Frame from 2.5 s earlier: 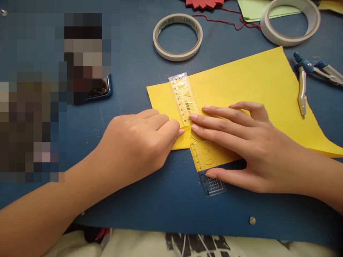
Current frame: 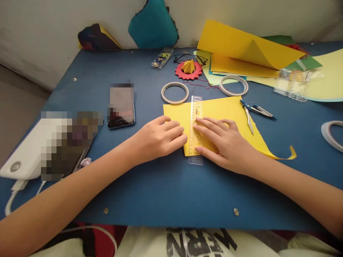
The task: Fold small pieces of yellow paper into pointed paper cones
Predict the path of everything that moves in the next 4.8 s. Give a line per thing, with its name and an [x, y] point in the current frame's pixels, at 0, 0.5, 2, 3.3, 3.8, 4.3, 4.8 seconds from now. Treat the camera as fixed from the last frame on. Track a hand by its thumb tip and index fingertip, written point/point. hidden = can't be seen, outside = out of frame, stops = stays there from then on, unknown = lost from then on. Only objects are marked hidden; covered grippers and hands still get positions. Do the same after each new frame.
clear plastic ruler: [196, 130] [193, 126] [182, 132] stops
left hand: [183, 140]/[180, 140] [178, 150]/[176, 151] [163, 133]/[175, 132] stops
right hand: [198, 148]/[193, 129] [195, 137]/[187, 127] [198, 135]/[187, 133] stops

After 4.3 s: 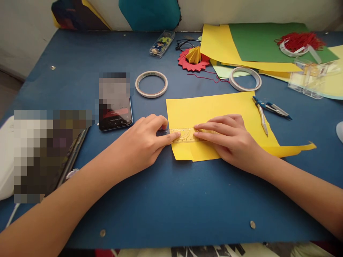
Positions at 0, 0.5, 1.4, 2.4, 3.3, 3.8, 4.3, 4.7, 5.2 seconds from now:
right hand: [208, 137]/[195, 136] [209, 137]/[195, 136] [198, 167]/[207, 162] [183, 148]/[191, 154] [204, 129]/[200, 126] [177, 174]/[191, 155] [180, 147]/[186, 153] [180, 147]/[187, 153] [187, 143]/[195, 153]

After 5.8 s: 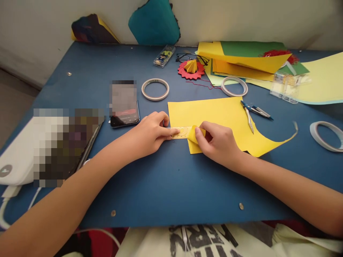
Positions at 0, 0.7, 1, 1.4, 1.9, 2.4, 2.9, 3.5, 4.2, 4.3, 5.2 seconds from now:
clear plastic ruler: [181, 133] [176, 127] stops
small yellow paper piece: [193, 134] [191, 137] [183, 135] [187, 134] [187, 132] [192, 124] [188, 126] [190, 129] [175, 112] [176, 113] [187, 129]
left hand: [170, 133]/[181, 133] [191, 134]/[192, 139] [186, 128]/[187, 134] [188, 131]/[193, 135] [191, 129]/[196, 132] [199, 126]/[187, 126] [187, 124]/[184, 127] [190, 132]/[185, 134] [179, 114]/[173, 117] [180, 115]/[173, 116] [181, 131]/[188, 132]
right hand: [196, 130]/[205, 141] [191, 146]/[193, 149] [192, 141]/[192, 140] [191, 137]/[192, 121] [192, 133]/[190, 128] [198, 126]/[194, 121] [200, 126]/[192, 120] [196, 121]/[191, 122] [215, 109]/[208, 107] [214, 111]/[207, 107] [196, 127]/[192, 127]

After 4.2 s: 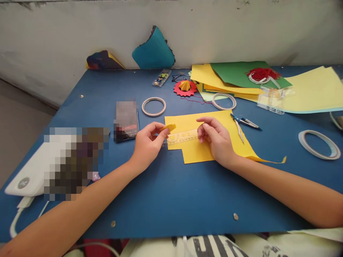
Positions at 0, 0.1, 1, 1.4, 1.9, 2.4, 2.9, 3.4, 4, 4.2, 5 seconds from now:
small yellow paper piece: [170, 128] [171, 128] [181, 142] [183, 142] [182, 141] [183, 143] [181, 141] [183, 145] [186, 145] [185, 142] [185, 145]
left hand: [173, 129]/[168, 131] [174, 130]/[169, 131] [176, 144]/[183, 144] [176, 143]/[181, 143] [176, 143]/[181, 143] [177, 145]/[181, 145] [180, 142]/[182, 146] [186, 148]/[186, 149] [185, 149]/[187, 151] [183, 147]/[186, 150] [184, 146]/[186, 148]
right hand: [204, 124]/[198, 122] [204, 125]/[198, 122] [188, 141]/[185, 140] [188, 142]/[183, 139] [187, 143]/[184, 139] [187, 142]/[183, 141] [185, 144]/[183, 142] [184, 147]/[182, 144] [188, 141]/[186, 144] [188, 138]/[186, 141] [185, 144]/[184, 144]

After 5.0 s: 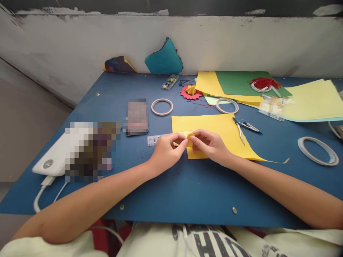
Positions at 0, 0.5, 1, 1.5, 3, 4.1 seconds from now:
right hand: [191, 139]/[189, 140] [191, 139]/[190, 141] [191, 139]/[191, 141] [191, 137]/[191, 144] [187, 142]/[191, 144] [189, 144]/[194, 149]

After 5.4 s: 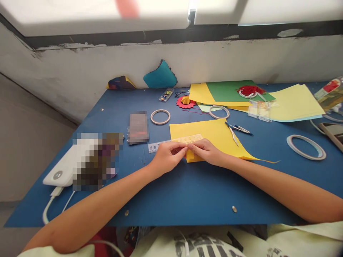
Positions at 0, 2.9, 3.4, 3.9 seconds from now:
small yellow paper piece: [188, 148] [183, 145] [184, 145] [182, 143]
left hand: [188, 149]/[191, 150] [183, 143]/[182, 145] stops

